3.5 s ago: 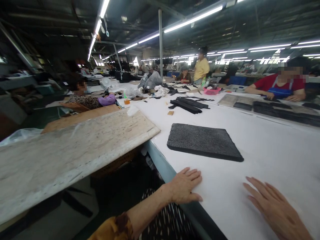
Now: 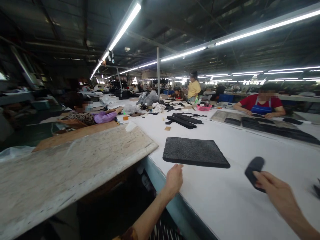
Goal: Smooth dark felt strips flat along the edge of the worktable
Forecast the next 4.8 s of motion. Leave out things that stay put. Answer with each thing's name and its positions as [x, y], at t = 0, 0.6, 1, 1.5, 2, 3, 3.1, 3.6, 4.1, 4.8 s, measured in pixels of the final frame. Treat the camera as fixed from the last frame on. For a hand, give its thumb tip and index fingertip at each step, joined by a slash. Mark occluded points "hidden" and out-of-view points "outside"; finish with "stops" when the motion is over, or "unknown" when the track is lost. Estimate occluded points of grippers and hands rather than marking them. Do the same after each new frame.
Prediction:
dark felt strip: hidden [227, 190] [226, 191] [225, 193] [226, 192] [215, 192] [214, 193] [204, 198] [189, 206] [184, 207]
left hand: [180, 170]/[184, 169] [186, 190]/[189, 182] [181, 187]/[188, 183] [182, 188]/[185, 192] [181, 194]/[186, 193] [175, 187]/[174, 194] [175, 187]/[175, 194] [167, 193]/[165, 200] [154, 204]/[150, 212] [184, 201]/[183, 210]

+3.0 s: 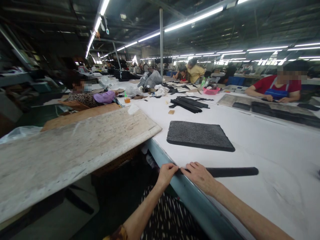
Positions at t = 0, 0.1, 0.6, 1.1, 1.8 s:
dark felt strip: [217, 172] [215, 172] [205, 177] [190, 182] [186, 183]
left hand: [178, 166]/[177, 172] [177, 166]/[177, 172] [169, 171]/[168, 177] [157, 179]/[154, 186] [187, 179]/[185, 186]
right hand: [189, 172]/[182, 170] [190, 172]/[184, 170] [208, 176]/[199, 175] [203, 180]/[196, 180] [193, 181]/[190, 182]

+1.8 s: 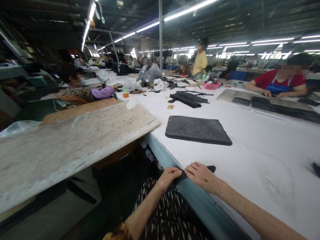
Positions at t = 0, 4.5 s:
left hand: [184, 171]/[182, 178] [177, 153]/[180, 155]
right hand: [190, 173]/[187, 174] [183, 138]/[181, 141]

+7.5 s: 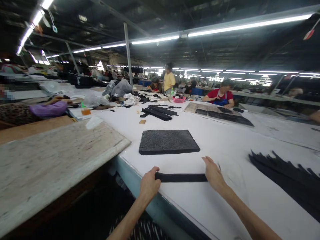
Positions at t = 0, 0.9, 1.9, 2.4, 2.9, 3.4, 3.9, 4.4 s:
dark felt strip: [186, 177] [195, 179] [193, 177] [193, 177] [195, 181] [186, 180] [181, 184] [168, 195]
left hand: [154, 182]/[159, 170] [148, 181]/[156, 172] [153, 188]/[155, 188] [151, 188]/[155, 183] [141, 188]/[152, 184] [150, 186]/[150, 191] [145, 190]/[144, 197] [131, 206]/[127, 215]
right hand: [211, 170]/[203, 159] [169, 177]/[166, 179] [169, 180]/[166, 181] [169, 181]/[163, 179] [176, 183]/[167, 182] [163, 187]/[158, 187] [178, 184]/[171, 185] [183, 188]/[175, 189]

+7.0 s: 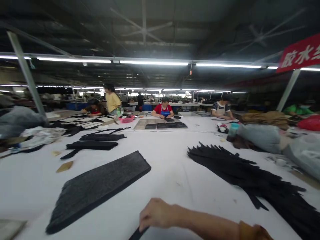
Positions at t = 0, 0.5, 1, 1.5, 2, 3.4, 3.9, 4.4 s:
dark felt strip: [138, 234] [235, 161] hidden hidden hidden hidden hidden hidden
dark felt strip: hidden hidden hidden hidden [117, 205] hidden hidden [145, 227]
right hand: [139, 234]/[141, 231] [232, 156]/[232, 160] [186, 170]/[188, 175] [92, 223]/[86, 231] [91, 218]/[91, 228] unknown

